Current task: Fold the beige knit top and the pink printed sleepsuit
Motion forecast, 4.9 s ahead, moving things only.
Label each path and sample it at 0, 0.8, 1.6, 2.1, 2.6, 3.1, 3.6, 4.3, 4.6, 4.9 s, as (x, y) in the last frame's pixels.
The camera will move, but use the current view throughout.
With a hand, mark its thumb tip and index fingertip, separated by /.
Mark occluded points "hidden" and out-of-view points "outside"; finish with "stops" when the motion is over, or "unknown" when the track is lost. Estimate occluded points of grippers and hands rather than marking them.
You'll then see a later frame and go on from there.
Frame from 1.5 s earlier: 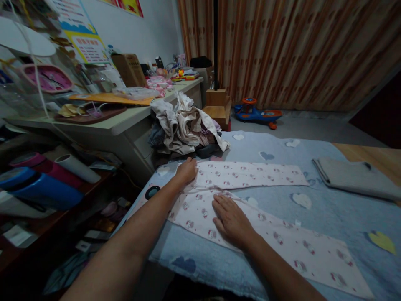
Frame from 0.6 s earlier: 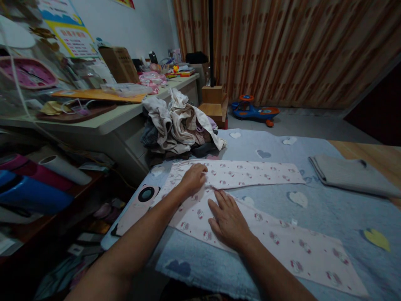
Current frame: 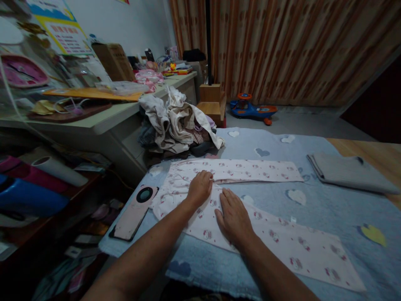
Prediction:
left hand: (211, 180)/(213, 181) (213, 195)/(216, 182) (213, 199)/(214, 185) (213, 198)/(214, 185) (213, 198)/(213, 184) (210, 203)/(214, 195) (194, 219)/(198, 203) (179, 215)/(176, 202) (178, 210)/(175, 201) (180, 208)/(180, 196)
right hand: (218, 210)/(219, 194) (235, 220)/(235, 199) (246, 231)/(244, 209) (266, 240)/(263, 215) (288, 238)/(287, 217) (286, 232)/(287, 212) (262, 230)/(261, 212) stops

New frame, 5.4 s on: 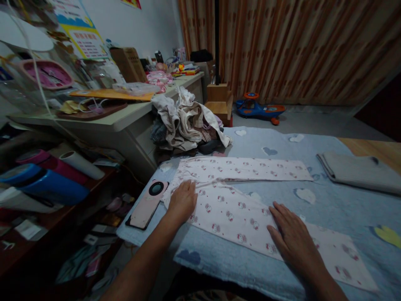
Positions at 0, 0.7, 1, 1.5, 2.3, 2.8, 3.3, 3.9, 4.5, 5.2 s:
left hand: (194, 194)/(195, 184) (196, 184)/(196, 175) (196, 173)/(198, 169) (204, 170)/(200, 160) (214, 181)/(216, 183) (211, 180)/(217, 179) (217, 187)/(221, 179) (219, 186)/(221, 181) (219, 186)/(223, 183) (217, 181)/(219, 182)
right hand: (269, 227)/(269, 210) (270, 227)/(270, 209) (270, 227)/(270, 209) (270, 227)/(269, 209) (270, 227)/(269, 209) (235, 199)/(230, 193) (225, 188)/(224, 186) (225, 188)/(221, 187) (225, 184)/(220, 184) (227, 189)/(222, 186)

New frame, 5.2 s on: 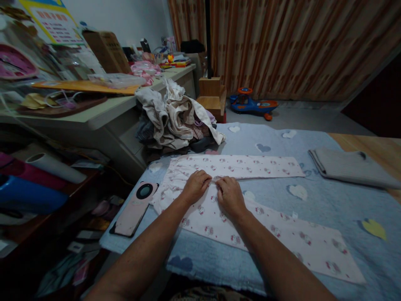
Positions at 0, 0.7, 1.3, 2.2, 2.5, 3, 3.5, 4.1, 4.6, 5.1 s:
left hand: (209, 181)/(212, 181) (212, 187)/(215, 182) (214, 184)/(213, 185) (209, 183)/(215, 184) (208, 186)/(214, 186) (212, 185)/(212, 187) (201, 170)/(200, 178) (202, 176)/(205, 172) (224, 204)/(229, 194) (223, 204)/(230, 195)
right hand: (220, 189)/(215, 185) (216, 187)/(216, 186) (225, 183)/(220, 180) (232, 212)/(230, 193) (234, 212)/(231, 197) (237, 215)/(234, 199) (248, 215)/(244, 204) (248, 216)/(240, 207) (260, 221)/(257, 202) (261, 230)/(257, 209)

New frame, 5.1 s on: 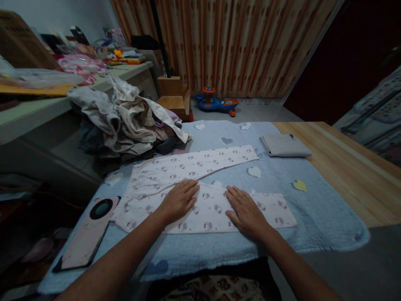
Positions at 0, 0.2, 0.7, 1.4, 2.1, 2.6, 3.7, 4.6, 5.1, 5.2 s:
left hand: (195, 198)/(200, 188) (192, 200)/(199, 189) (167, 210)/(166, 193) (159, 212)/(162, 200) (157, 216)/(156, 201) (162, 200)/(165, 194) (155, 189)/(159, 188) (160, 185)/(163, 186) (156, 191)/(162, 188) (158, 190)/(162, 188)
right hand: (229, 211)/(225, 194) (233, 208)/(230, 192) (244, 208)/(240, 199) (252, 214)/(252, 195) (251, 207)/(251, 194) (201, 199)/(196, 188) (189, 180)/(184, 182) (188, 180)/(184, 181) (185, 185)/(185, 185) (190, 177)/(188, 180)

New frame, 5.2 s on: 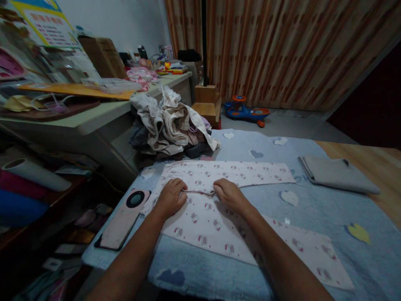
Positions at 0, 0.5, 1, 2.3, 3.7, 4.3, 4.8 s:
left hand: (184, 193)/(187, 192) (191, 187)/(191, 187) (210, 177)/(205, 166) (219, 183)/(214, 169) unknown
right hand: (215, 187)/(213, 190) (225, 182)/(230, 170) (224, 182)/(231, 169) (237, 176)/(240, 169) (246, 171)/(245, 165) (254, 170)/(256, 164) (254, 172)/(259, 164)

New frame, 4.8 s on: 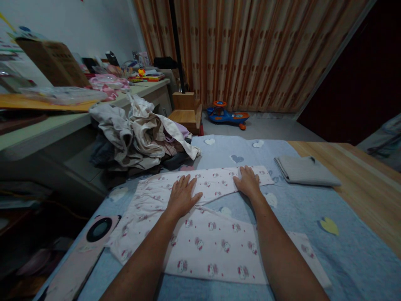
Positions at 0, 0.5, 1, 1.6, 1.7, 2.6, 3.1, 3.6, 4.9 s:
right hand: (236, 177)/(241, 168) (242, 175)/(246, 168) (247, 172)/(252, 169) (246, 173)/(244, 169) (245, 174)/(242, 169) (245, 172)/(252, 167) (236, 177)/(242, 168) (232, 177)/(237, 168) (230, 176)/(230, 170)

